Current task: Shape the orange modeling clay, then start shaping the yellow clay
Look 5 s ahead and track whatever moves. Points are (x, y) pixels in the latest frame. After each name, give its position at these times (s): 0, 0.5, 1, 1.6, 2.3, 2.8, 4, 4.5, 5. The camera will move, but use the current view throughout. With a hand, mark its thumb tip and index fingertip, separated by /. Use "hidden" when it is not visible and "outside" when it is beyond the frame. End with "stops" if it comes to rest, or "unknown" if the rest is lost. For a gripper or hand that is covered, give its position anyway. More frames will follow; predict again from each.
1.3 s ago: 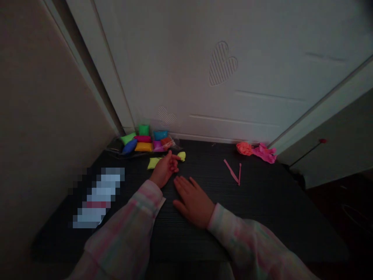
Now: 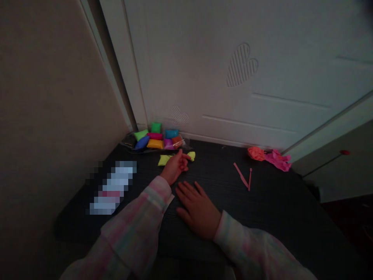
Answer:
left hand: (182, 148)/(190, 158) (180, 159)/(188, 148) (179, 155)/(176, 159) (181, 157)/(177, 156) (185, 157)/(181, 155) stops
right hand: (182, 202)/(180, 184) (179, 210)/(175, 192) (182, 210)/(176, 192) (193, 188)/(190, 176) (185, 201)/(180, 186) (187, 195)/(184, 179) (180, 200)/(178, 183) (179, 203)/(175, 186) (208, 172)/(206, 164)

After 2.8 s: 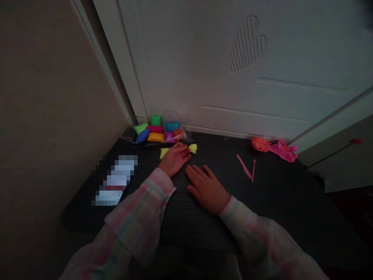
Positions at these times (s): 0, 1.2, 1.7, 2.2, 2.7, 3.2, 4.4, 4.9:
left hand: (185, 149)/(182, 147) (186, 150)/(183, 148) (186, 150)/(183, 148) (186, 150)/(184, 147) (187, 150)/(185, 148) (195, 155)/(194, 152) (207, 171)/(208, 169) (207, 171)/(208, 169)
right hand: (189, 188)/(186, 172) (182, 193)/(179, 176) (181, 196)/(177, 179) (210, 164)/(207, 157) (211, 163)/(211, 153) (209, 165)/(209, 158) (207, 170)/(206, 166) (207, 170)/(207, 168)

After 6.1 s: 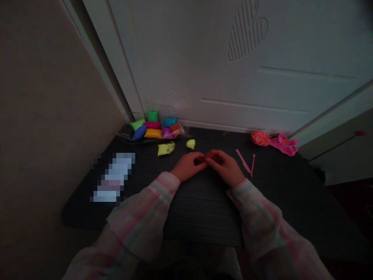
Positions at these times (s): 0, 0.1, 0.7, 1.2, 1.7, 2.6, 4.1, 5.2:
right hand: (207, 161)/(207, 158) (208, 160)/(209, 156) (211, 156)/(212, 151) (213, 154)/(212, 150) (214, 154)/(214, 147) (213, 156)/(213, 148) (210, 160)/(206, 152) (208, 161)/(204, 156)

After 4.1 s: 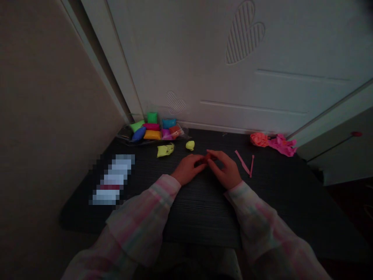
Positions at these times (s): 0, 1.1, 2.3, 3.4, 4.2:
dark orange modeling clay: (208, 157) (205, 159) (203, 163) (202, 165) (205, 162)
left hand: (207, 166)/(208, 161) (206, 166)/(206, 164) (205, 169)/(205, 163) (202, 172)/(204, 164) (209, 164)/(207, 161)
right hand: (209, 161)/(205, 153) (208, 162)/(203, 157) (205, 166)/(200, 164) (204, 173)/(198, 169) (207, 165)/(206, 164)

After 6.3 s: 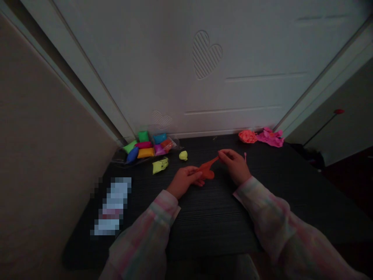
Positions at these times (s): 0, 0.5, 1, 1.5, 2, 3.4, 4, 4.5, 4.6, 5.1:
dark orange modeling clay: (207, 170) (208, 174) (198, 164) (207, 158) (203, 167) (204, 164) (202, 165) (204, 166) (206, 162) (196, 172)
left hand: (205, 174)/(205, 175) (207, 177)/(207, 178) (199, 167)/(198, 164) (197, 166)/(197, 164) (201, 166)/(204, 164) (202, 168)/(202, 165) (203, 171)/(203, 165) (200, 169)/(199, 166) (195, 165)/(195, 162) (190, 162)/(199, 165)
right hand: (217, 154)/(216, 155) (208, 166)/(206, 166) (206, 164)/(204, 157) (217, 155)/(219, 150) (204, 167)/(206, 163) (211, 160)/(212, 158) (204, 168)/(204, 165) (209, 163)/(208, 163) (215, 159)/(215, 156) (199, 175)/(195, 172)

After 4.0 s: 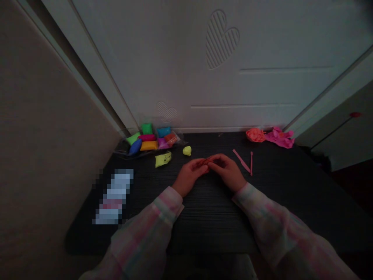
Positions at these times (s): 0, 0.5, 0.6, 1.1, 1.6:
dark orange modeling clay: (206, 162) (208, 163) (210, 159) (199, 168) (198, 170)
left hand: (206, 168)/(207, 161) (204, 166)/(203, 162) (199, 162)/(198, 158) (194, 157)/(203, 162) (196, 157)/(199, 160)
right hand: (207, 165)/(208, 162) (214, 161)/(213, 160) (221, 156)/(220, 154) (202, 172)/(198, 168) (206, 171)/(202, 160)

